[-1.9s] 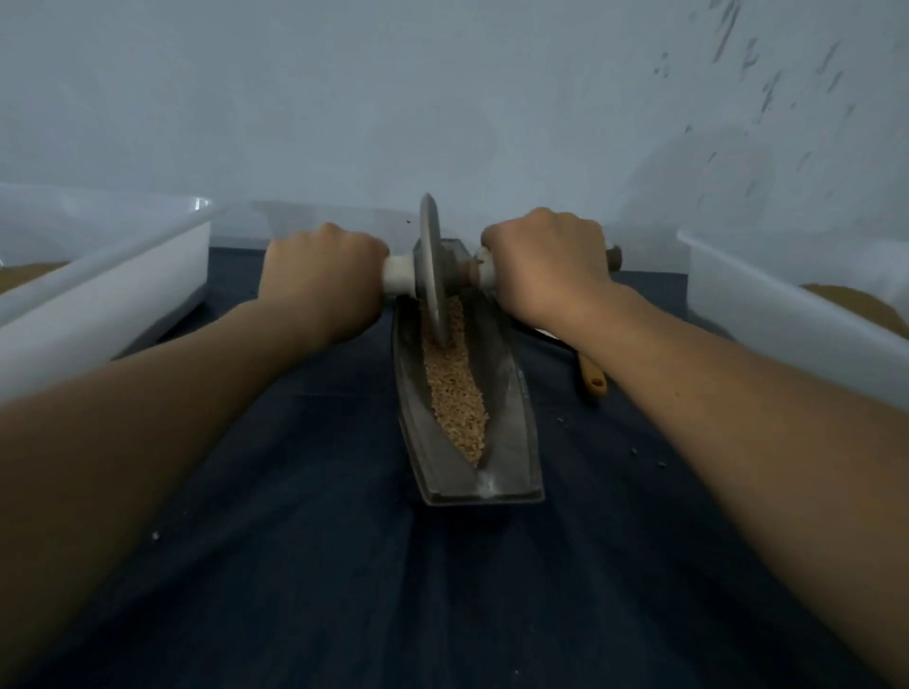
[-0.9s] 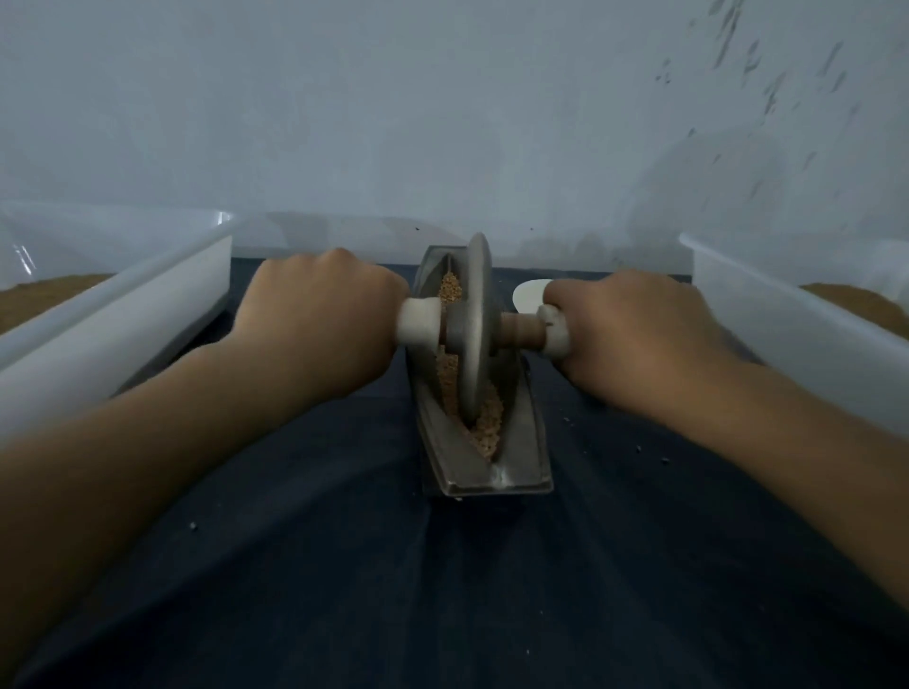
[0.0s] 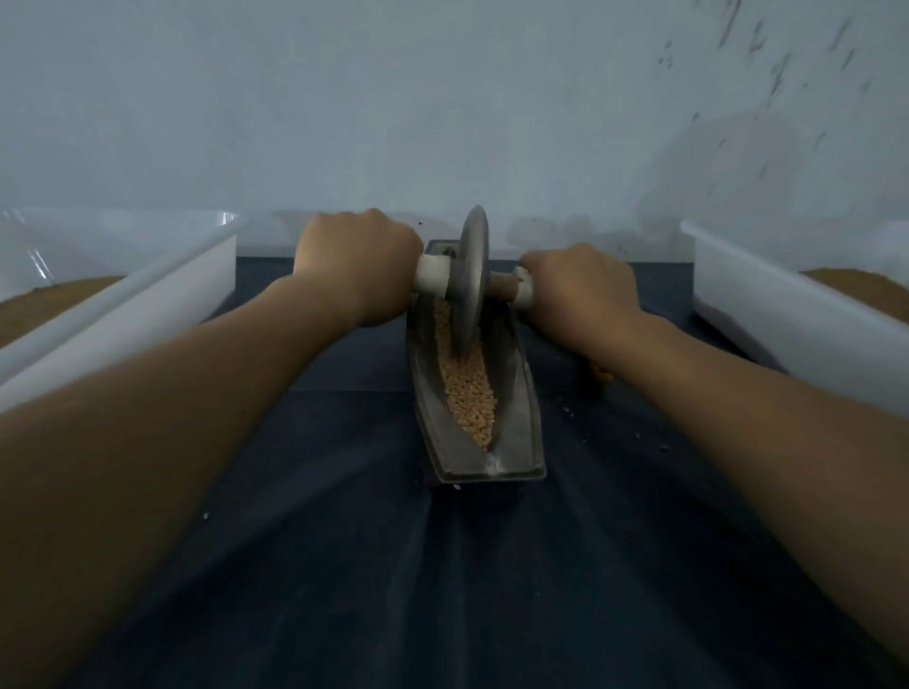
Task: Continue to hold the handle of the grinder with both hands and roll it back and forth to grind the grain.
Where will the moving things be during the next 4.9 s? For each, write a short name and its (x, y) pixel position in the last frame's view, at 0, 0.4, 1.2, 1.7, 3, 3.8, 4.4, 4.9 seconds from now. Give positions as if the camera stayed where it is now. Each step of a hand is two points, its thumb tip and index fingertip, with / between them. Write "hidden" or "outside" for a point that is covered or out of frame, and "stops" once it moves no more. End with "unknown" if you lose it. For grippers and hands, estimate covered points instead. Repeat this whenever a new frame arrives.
metal grinding wheel with taped handles: (472, 280) (465, 302) (456, 293) (463, 279) (458, 275) (465, 280) (473, 283) (464, 265)
left hand: (391, 276)/(394, 271) (386, 297)/(386, 297) (389, 312)/(389, 301) (393, 282)/(389, 277) (396, 287)/(391, 278) (394, 282)/(394, 277) (391, 277)/(396, 269) (391, 267)/(397, 259)
right hand: (527, 297)/(530, 295) (530, 307)/(534, 303) (523, 311)/(526, 301) (519, 310)/(528, 299) (523, 289)/(522, 278) (535, 293)/(531, 286) (529, 300)/(533, 288) (527, 281)/(519, 275)

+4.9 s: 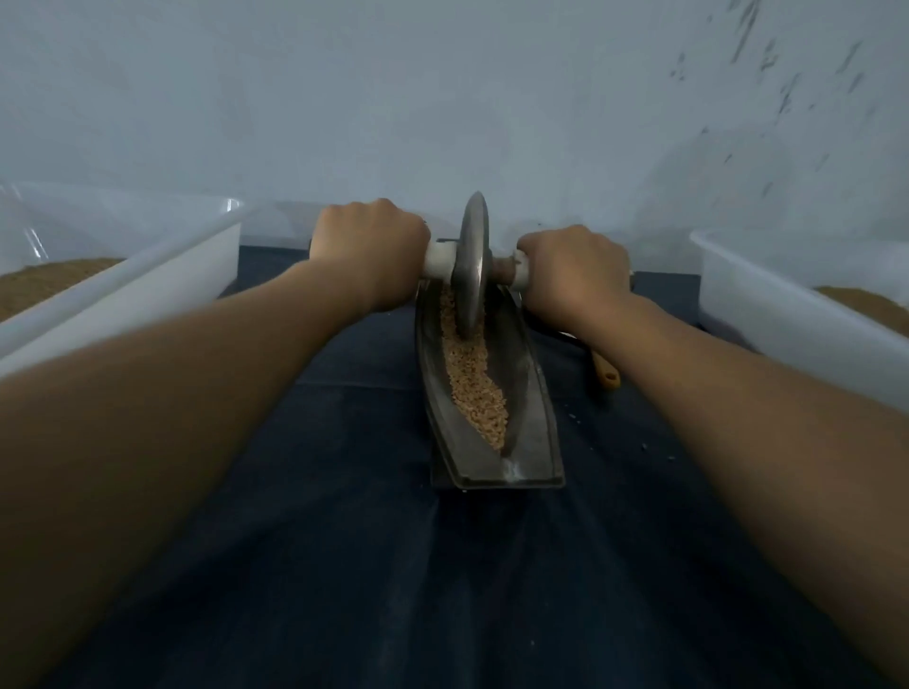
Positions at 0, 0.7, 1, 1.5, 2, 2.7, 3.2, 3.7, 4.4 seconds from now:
metal grinding wheel with taped handles: (473, 264) (480, 290) (462, 307) (473, 316) (493, 318) (466, 296) (477, 318) (477, 318) (470, 301)
left hand: (398, 263)/(404, 254) (401, 292)/(405, 281) (383, 325)/(381, 319) (381, 319)/(383, 315) (367, 323)/(374, 312) (378, 293)/(377, 294) (370, 321)/(371, 322) (367, 312)/(372, 314) (370, 307)/(375, 311)
right hand: (536, 284)/(528, 277) (542, 306)/(553, 305) (553, 313)/(550, 301) (560, 320)/(563, 315) (570, 340)/(575, 329) (542, 302)/(541, 291) (566, 341)/(568, 328) (564, 330)/(565, 319) (548, 310)/(547, 303)

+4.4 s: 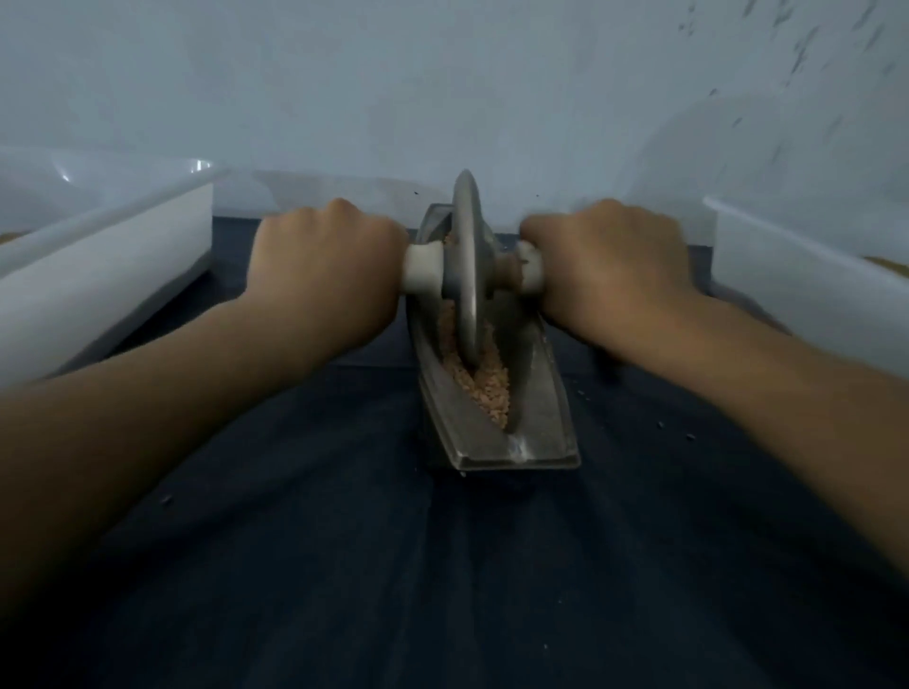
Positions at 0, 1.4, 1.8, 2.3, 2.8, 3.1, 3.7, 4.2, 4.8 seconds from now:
metal grinding wheel with taped handles: (469, 269) (483, 238) (474, 245) (467, 254) (488, 286) (459, 244) (475, 261) (473, 226) (445, 222)
left hand: (358, 276)/(364, 280) (387, 226)/(384, 217) (389, 242)/(383, 238) (381, 248)/(380, 244) (353, 299)/(362, 285) (376, 253)/(380, 245) (382, 264)/(384, 258) (389, 209)/(393, 208) (382, 233)/(383, 229)
right hand: (553, 278)/(553, 269) (536, 255)/(538, 253) (541, 261)/(539, 256) (538, 260)/(540, 250) (569, 291)/(578, 291) (539, 254)/(537, 251) (548, 270)/(555, 267) (527, 244)/(529, 236) (519, 216)/(515, 210)

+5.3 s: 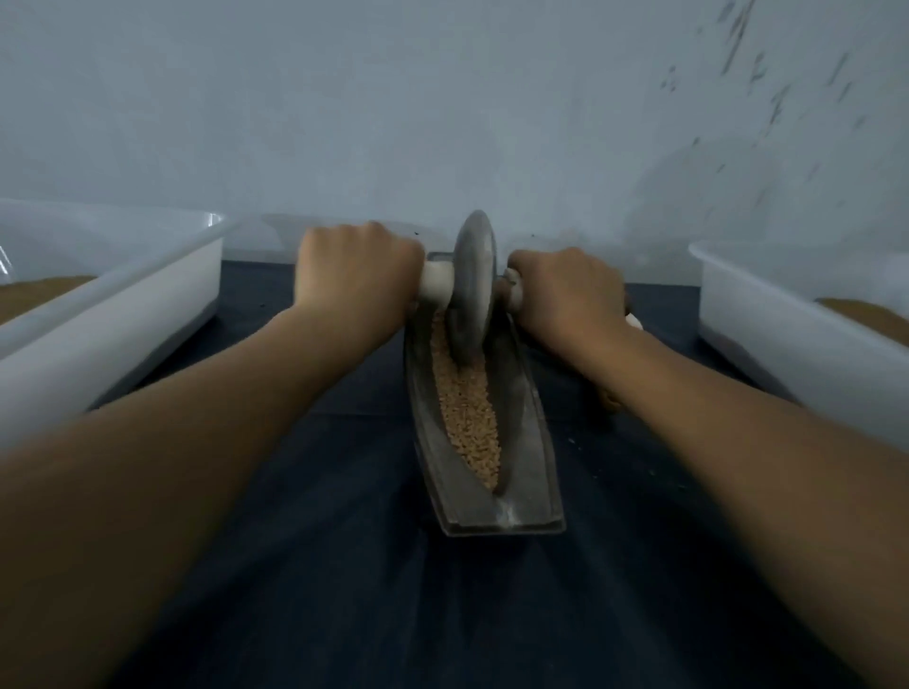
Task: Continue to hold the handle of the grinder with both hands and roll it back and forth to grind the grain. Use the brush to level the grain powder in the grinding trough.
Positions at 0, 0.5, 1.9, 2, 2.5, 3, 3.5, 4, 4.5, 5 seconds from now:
metal grinding wheel with taped handles: (473, 286) (470, 317) (448, 280) (468, 324) (469, 282) (464, 274) (464, 292) (473, 307) (451, 299) (418, 277)
left hand: (390, 271)/(395, 269) (368, 328)/(367, 324) (386, 291)/(383, 285) (377, 333)/(377, 330) (385, 278)/(388, 273) (382, 271)/(387, 268) (383, 294)/(379, 296) (381, 297)/(379, 297) (375, 308)/(371, 313) (371, 317)/(362, 327)
right hand: (518, 299)/(521, 290) (546, 314)/(540, 302) (519, 280)/(513, 271) (550, 335)/(557, 328) (525, 294)/(528, 288) (527, 284)/(521, 275) (529, 297)/(528, 289) (531, 312)/(531, 305) (521, 303)/(496, 267) (599, 335)/(630, 350)

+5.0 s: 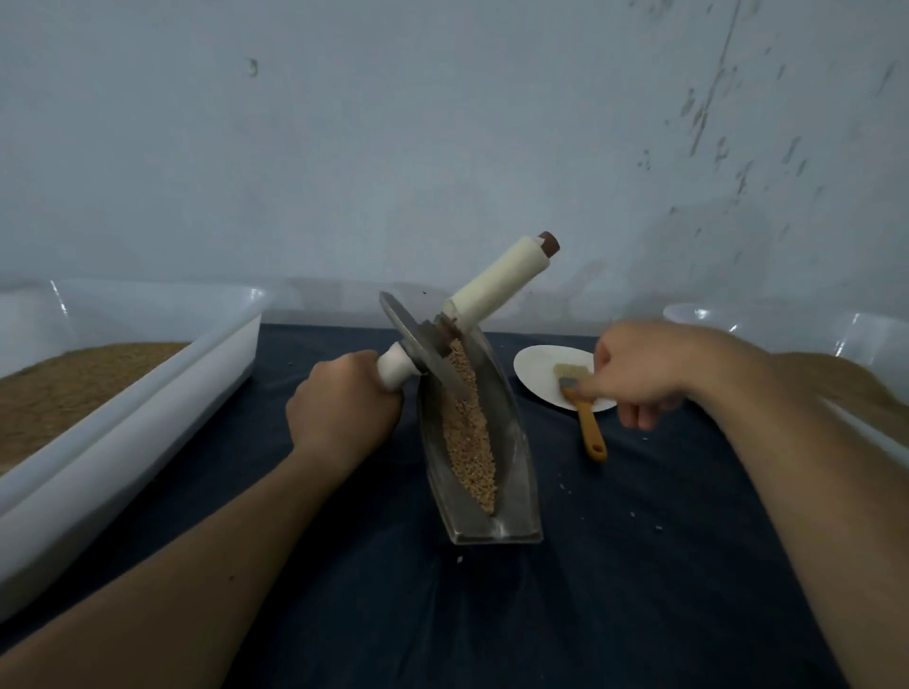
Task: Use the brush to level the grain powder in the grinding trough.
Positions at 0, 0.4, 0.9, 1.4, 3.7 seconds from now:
metal grinding wheel with taped handles: (428, 344) (354, 301) (351, 302) (353, 300) (346, 297)
orange-handled brush: (585, 412) (573, 394) (467, 281) (471, 302) hidden
left hand: (388, 378)/(380, 387) (356, 363)/(349, 369) stops
right hand: (582, 393)/(610, 406) (574, 421)/(586, 414) (485, 238)/(485, 251) (467, 289)/(471, 287) unknown

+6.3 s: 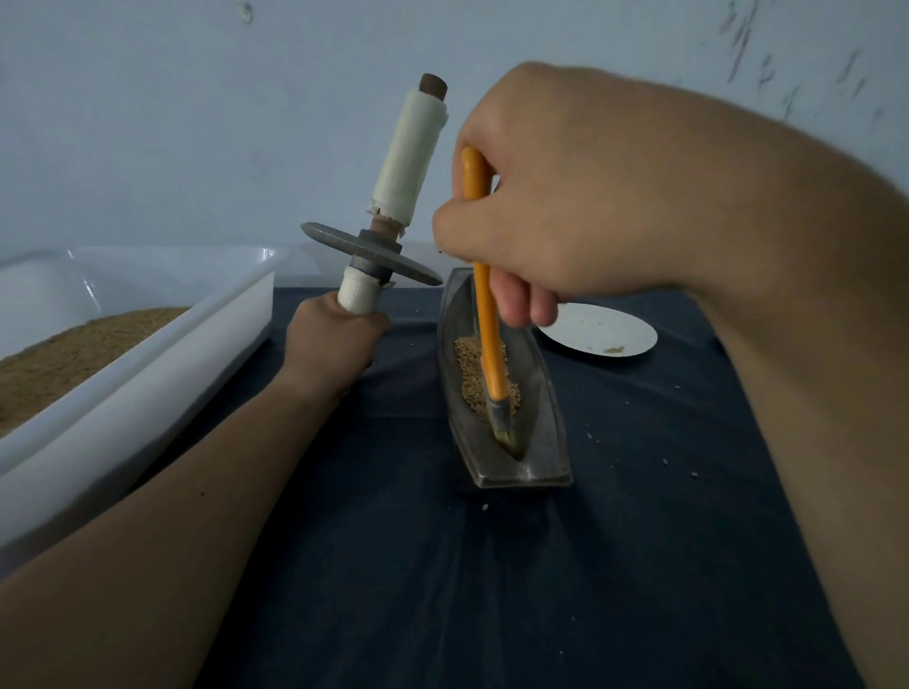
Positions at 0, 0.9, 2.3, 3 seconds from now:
orange-handled brush: (487, 313) (488, 315) (480, 281) (492, 269)
right hand: (447, 218)/(471, 263) (467, 226)/(483, 250) (484, 199)/(491, 225) (499, 206)/(503, 221)

